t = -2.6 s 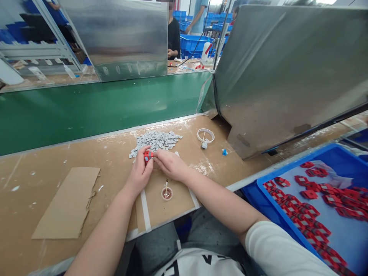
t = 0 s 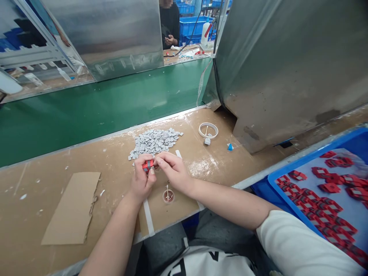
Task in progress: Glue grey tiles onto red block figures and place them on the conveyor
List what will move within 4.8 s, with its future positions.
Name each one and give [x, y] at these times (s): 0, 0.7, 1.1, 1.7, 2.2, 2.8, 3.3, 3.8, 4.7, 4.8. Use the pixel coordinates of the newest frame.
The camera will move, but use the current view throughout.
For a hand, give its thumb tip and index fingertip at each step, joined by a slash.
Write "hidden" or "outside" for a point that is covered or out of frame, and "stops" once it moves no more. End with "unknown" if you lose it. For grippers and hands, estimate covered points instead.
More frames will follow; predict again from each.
red block figure: [148, 165] [143, 162] [152, 153] [151, 158] [153, 157] [156, 158] [155, 157] [154, 155] [151, 154] [153, 156]
left hand: [152, 169]/[150, 159] [145, 164]/[148, 155] [149, 161]/[146, 160] [148, 162]/[149, 168] [150, 164]/[151, 168] [154, 165]/[153, 164] [154, 165]/[153, 166] [151, 165]/[151, 167] [152, 163]/[150, 165] [152, 163]/[145, 152]
right hand: [157, 159]/[155, 167] [149, 160]/[146, 154] [150, 159]/[151, 154] [146, 165]/[150, 158] [149, 163]/[148, 156] [150, 162]/[148, 160] [149, 161]/[149, 157] [148, 161]/[149, 157] [152, 154]/[149, 150] [154, 154]/[150, 151]

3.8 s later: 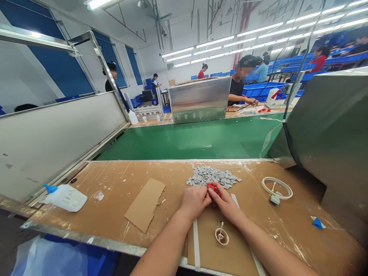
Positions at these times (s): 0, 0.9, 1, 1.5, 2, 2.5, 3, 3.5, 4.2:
red block figure: [212, 187] [212, 184] [215, 186] [218, 194] [211, 188] [207, 187] [210, 194] [211, 199] [211, 200]
thin glue applicator stick: [221, 229] [221, 229] [221, 229] [221, 229] [221, 229] [222, 230] [223, 215] [224, 201] [221, 201]
left hand: [206, 195]/[205, 197] [211, 192]/[208, 193] [211, 192]/[207, 180] [216, 199]/[219, 193] [216, 195]/[213, 182] [215, 194]/[210, 180] [218, 203]/[213, 190] [217, 208]/[213, 196] [217, 209]/[213, 198]
right hand: [209, 189]/[206, 186] [216, 184]/[210, 181] [219, 184]/[211, 181] [224, 191]/[214, 184] [220, 184]/[219, 180] [219, 227]/[234, 232] [223, 232]/[235, 234] [228, 194]/[241, 208] [221, 197]/[234, 207]

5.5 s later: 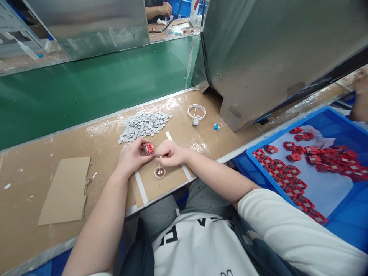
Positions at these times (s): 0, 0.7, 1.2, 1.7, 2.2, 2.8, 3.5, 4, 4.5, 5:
red block figure: [147, 149] [147, 149] [148, 148] [148, 149] [148, 149] [148, 150] [129, 140] [124, 142] [131, 140] [131, 142]
thin glue applicator stick: [160, 166] [150, 141] [153, 138] [153, 138] [150, 143] [150, 144] [158, 169] stops
left hand: [153, 154]/[148, 146] [155, 154]/[148, 147] [155, 154]/[148, 146] [155, 154]/[148, 147] [155, 153]/[148, 147] [154, 154]/[148, 147] [142, 139]/[129, 133] [137, 139]/[124, 135] [145, 142]/[130, 135] [142, 141]/[131, 130]
right hand: [155, 161]/[168, 157] [151, 143]/[164, 147] [152, 139]/[165, 144] [154, 140]/[166, 145] [151, 145]/[164, 148] [152, 147]/[164, 149] [155, 169]/[169, 164] [149, 128]/[153, 130] [151, 132]/[152, 133] [140, 131]/[144, 130]

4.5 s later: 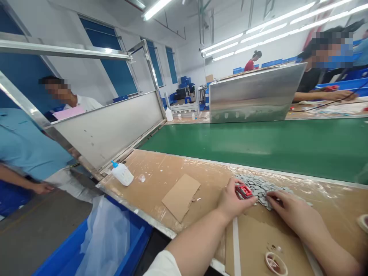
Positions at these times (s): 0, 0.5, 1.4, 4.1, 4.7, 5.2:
red block figure: [243, 192] [245, 193] [233, 183] [246, 192] [248, 195] [250, 197]
left hand: [261, 204]/[243, 186] [260, 202]/[249, 183] [252, 189]/[236, 178] [261, 201]/[248, 187] [263, 205]/[253, 191] [263, 204]/[253, 192]
right hand: [266, 197]/[265, 199] [264, 192]/[263, 192] [319, 207]/[308, 207] unknown

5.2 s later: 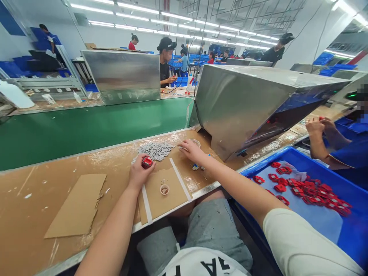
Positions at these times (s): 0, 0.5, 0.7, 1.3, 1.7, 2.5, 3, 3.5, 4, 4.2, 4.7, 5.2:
red block figure: [147, 163] [145, 160] [144, 161] [143, 161] [140, 159] [143, 159] [150, 164] [152, 165] [147, 161] [144, 160] [144, 160] [153, 167]
thin glue applicator stick: [164, 186] [164, 186] [164, 186] [164, 186] [164, 186] [165, 185] [159, 162] [156, 164] [165, 181] [164, 183] [162, 188] [162, 188]
grey, blue and yellow head piece: hidden [158, 150] [158, 152] [154, 153] [163, 162] [165, 163] [165, 163] [165, 163] [165, 163] [165, 163] [163, 161] [156, 160]
left hand: [154, 163]/[149, 158] [154, 161]/[148, 156] [153, 161]/[147, 155] [153, 161]/[144, 156] [152, 159]/[142, 155] [154, 160]/[145, 155] [158, 166]/[153, 160] [158, 167]/[155, 161] [156, 163]/[150, 158] [155, 161]/[146, 156] [154, 161]/[148, 156] [156, 170]/[155, 164]
right hand: [179, 149]/[177, 148] [153, 153]/[153, 151] [154, 155]/[152, 146] [154, 158]/[151, 152] [160, 166]/[161, 165] [166, 183]/[174, 178] [162, 155]/[172, 162] [160, 157]/[170, 163] [162, 174]/[173, 171] [160, 185]/[172, 177] [159, 166]/[160, 165] [154, 161]/[155, 164]

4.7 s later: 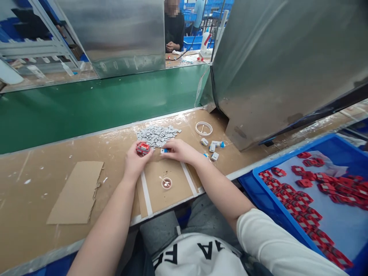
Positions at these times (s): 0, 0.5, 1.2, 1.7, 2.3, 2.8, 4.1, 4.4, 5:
red block figure: [143, 149] [154, 156] [158, 154] [159, 163] [157, 166] [157, 169] [159, 160] stops
grey, blue and yellow head piece: [165, 151] [157, 149] [158, 147] [157, 155] [156, 158] [157, 160] [156, 157] stops
left hand: [154, 150]/[147, 144] [158, 159]/[156, 153] [160, 159]/[157, 146] [165, 165]/[153, 162] [160, 171]/[151, 167] [162, 172]/[151, 170] [155, 159]/[153, 163] stops
right hand: [160, 156]/[162, 154] [154, 151]/[156, 152] [157, 143]/[157, 139] [158, 150]/[157, 149] [157, 173]/[160, 163] [157, 174]/[167, 165] [155, 161]/[166, 160] stops

